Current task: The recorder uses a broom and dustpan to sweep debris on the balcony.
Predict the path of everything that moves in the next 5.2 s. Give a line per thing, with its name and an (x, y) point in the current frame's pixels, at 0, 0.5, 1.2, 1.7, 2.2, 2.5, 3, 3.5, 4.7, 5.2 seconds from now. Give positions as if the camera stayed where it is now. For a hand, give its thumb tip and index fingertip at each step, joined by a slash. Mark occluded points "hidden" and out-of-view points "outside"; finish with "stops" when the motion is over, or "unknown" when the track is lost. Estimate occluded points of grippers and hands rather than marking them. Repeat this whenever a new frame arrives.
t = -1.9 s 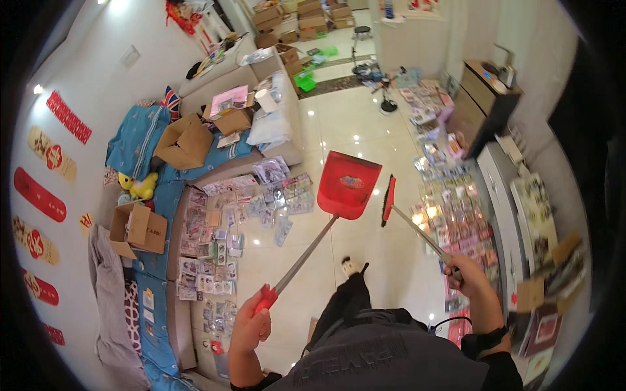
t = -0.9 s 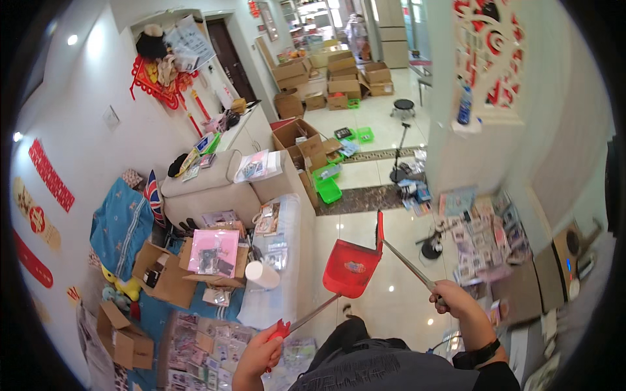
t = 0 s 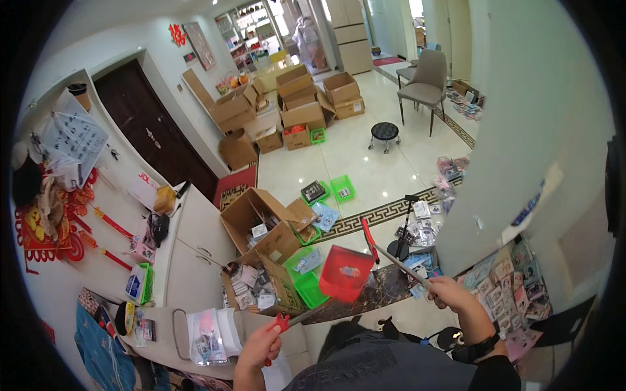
red long-handled dustpan: (344, 276) (318, 153) (340, 88) (343, 63) (359, 51) (361, 46) (365, 42) (362, 43) (343, 37) (343, 52)
red broom with metal handle: (393, 259) (363, 145) (368, 83) (364, 65) (372, 56) (371, 49) (374, 42) (372, 42) (353, 41) (355, 43)
left hand: (281, 327)/(288, 325) (288, 179)/(292, 178) (312, 96)/(314, 98) (324, 68)/(327, 70) (342, 53)/(344, 56) (347, 49)/(349, 51) (358, 43)/(360, 46) (357, 43)/(358, 44) (357, 36)/(354, 37) (363, 53)/(360, 55)
right hand: (430, 292)/(429, 294) (397, 158)/(393, 161) (386, 87)/(384, 89) (377, 67)/(375, 69) (380, 58)/(380, 59) (381, 48)/(381, 51) (386, 39)/(385, 42) (379, 41)/(380, 42) (358, 39)/(359, 40) (360, 40)/(361, 41)

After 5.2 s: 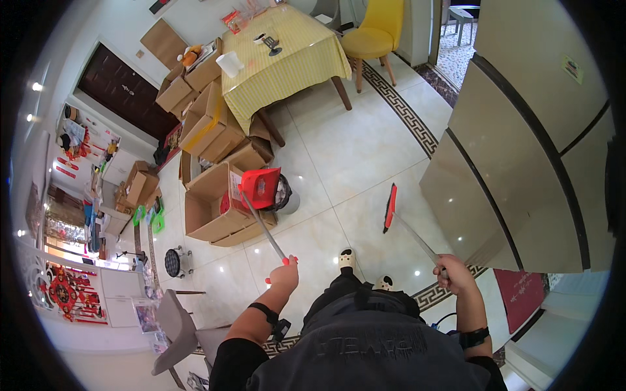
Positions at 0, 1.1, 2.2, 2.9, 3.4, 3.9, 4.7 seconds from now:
red long-handled dustpan: (258, 191) (260, 185) (330, 190) (360, 198) (360, 196) (363, 196) (359, 203)
red broom with metal handle: (409, 229) (423, 243) (390, 177) (331, 160) (330, 157) (360, 180) (345, 179)
left hand: (292, 268)/(289, 254) (301, 290)/(301, 273) (272, 202)/(274, 199) (343, 177)/(357, 191) (348, 164)/(361, 174) (358, 178)/(368, 187) (307, 184)/(313, 186)
right hand: (440, 258)/(436, 261) (445, 279)/(441, 281) (412, 174)/(410, 175) (331, 149)/(334, 153) (324, 148)/(330, 153) (360, 143)/(364, 149) (360, 139)/(362, 150)

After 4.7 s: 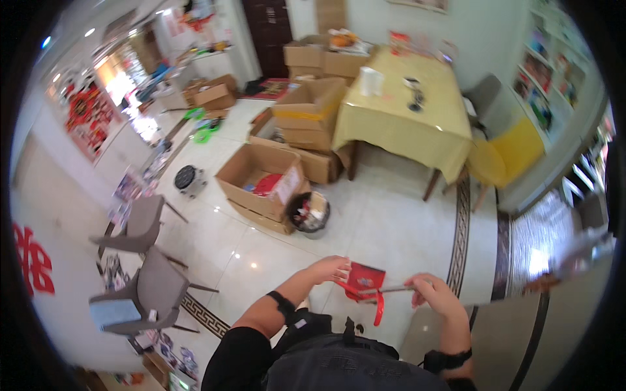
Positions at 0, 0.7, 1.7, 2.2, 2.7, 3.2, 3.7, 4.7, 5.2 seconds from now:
red broom with metal handle: (376, 290) (229, 249) hidden hidden hidden hidden hidden hidden hidden
left hand: (345, 256)/(347, 258) (130, 245)/(131, 241) (148, 170)/(152, 170) (169, 126)/(168, 128) (170, 107)/(173, 108) (158, 106)/(161, 107) (145, 103)/(147, 105) (142, 109)/(143, 112) (143, 100)/(145, 102)
right hand: (417, 281)/(409, 286) (239, 190)/(242, 178) (155, 155)/(156, 157) (177, 118)/(179, 121) (178, 104)/(179, 107) (164, 101)/(164, 105) (156, 97)/(157, 99) (149, 91)/(149, 93) (148, 88)/(147, 91)

